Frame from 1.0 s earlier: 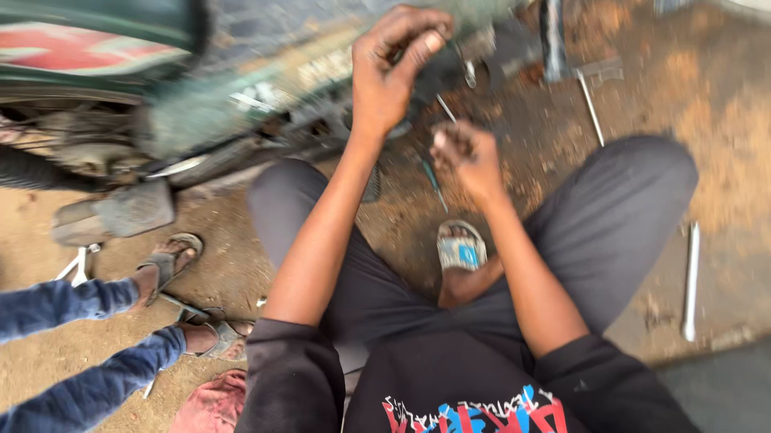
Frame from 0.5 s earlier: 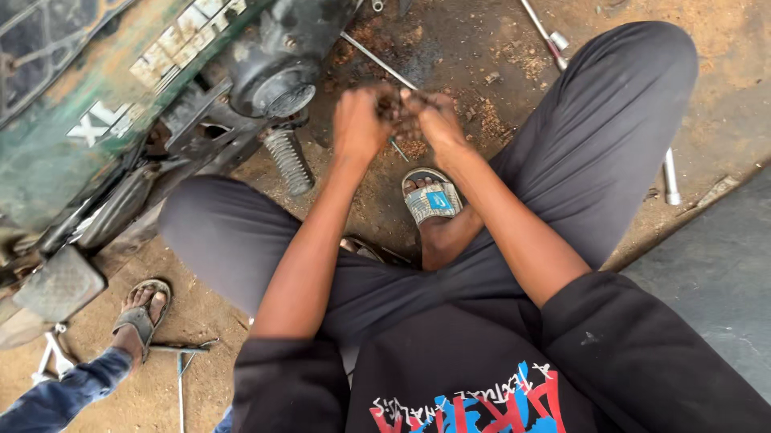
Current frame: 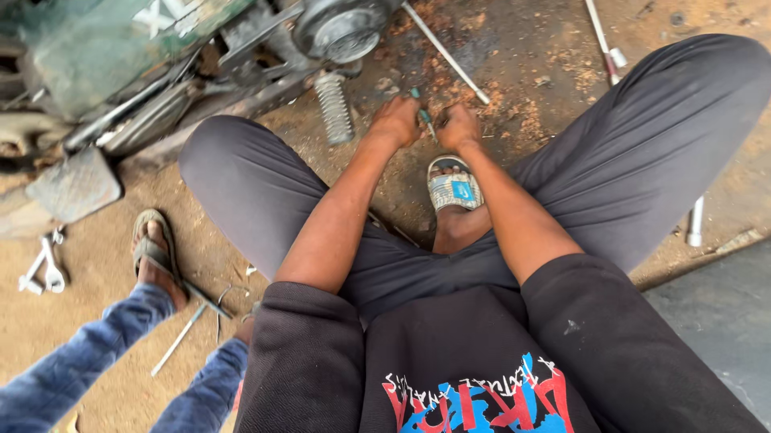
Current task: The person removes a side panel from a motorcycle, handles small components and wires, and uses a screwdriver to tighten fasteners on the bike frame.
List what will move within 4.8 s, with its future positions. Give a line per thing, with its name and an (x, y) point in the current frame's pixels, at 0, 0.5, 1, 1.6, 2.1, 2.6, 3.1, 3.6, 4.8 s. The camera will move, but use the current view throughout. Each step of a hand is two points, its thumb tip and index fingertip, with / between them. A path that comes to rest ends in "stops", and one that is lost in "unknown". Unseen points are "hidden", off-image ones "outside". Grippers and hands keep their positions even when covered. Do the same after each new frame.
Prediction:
small metal bolt: hidden hidden hidden hidden (460, 5) outside (372, 11) (365, 56) (416, 41)
left hand: (420, 135)/(423, 108) (420, 124)/(422, 89) (437, 113)/(448, 72) (432, 113)/(449, 66) (444, 24)/(440, 2) (387, 1)/outside (366, 18)/outside (327, 39)/(328, 36) (414, 59)/(400, 50)
right hand: (439, 127)/(439, 121) (439, 84)/(440, 82) outside outside (469, 3)/(461, 2) outside (396, 31)/(403, 4) (393, 61)/(371, 45) (439, 13)/(429, 7)

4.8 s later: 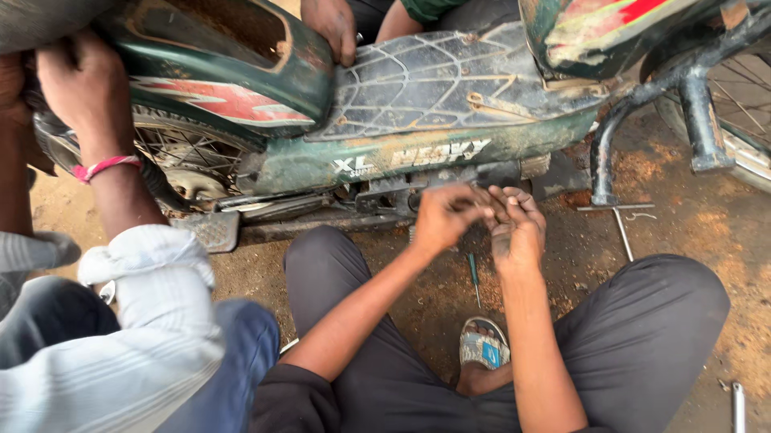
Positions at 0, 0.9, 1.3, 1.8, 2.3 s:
small metal bolt: (495, 204) (481, 188) (484, 204) (480, 209) (483, 201)
left hand: (492, 213)/(485, 206) (476, 190)/(466, 185) (476, 204)/(475, 199) (477, 215)/(476, 199) (482, 206)/(480, 193)
right hand: (514, 195)/(509, 190) (490, 193)/(490, 189) (492, 201)/(491, 196) (489, 206)/(486, 203) (489, 201)/(487, 204)

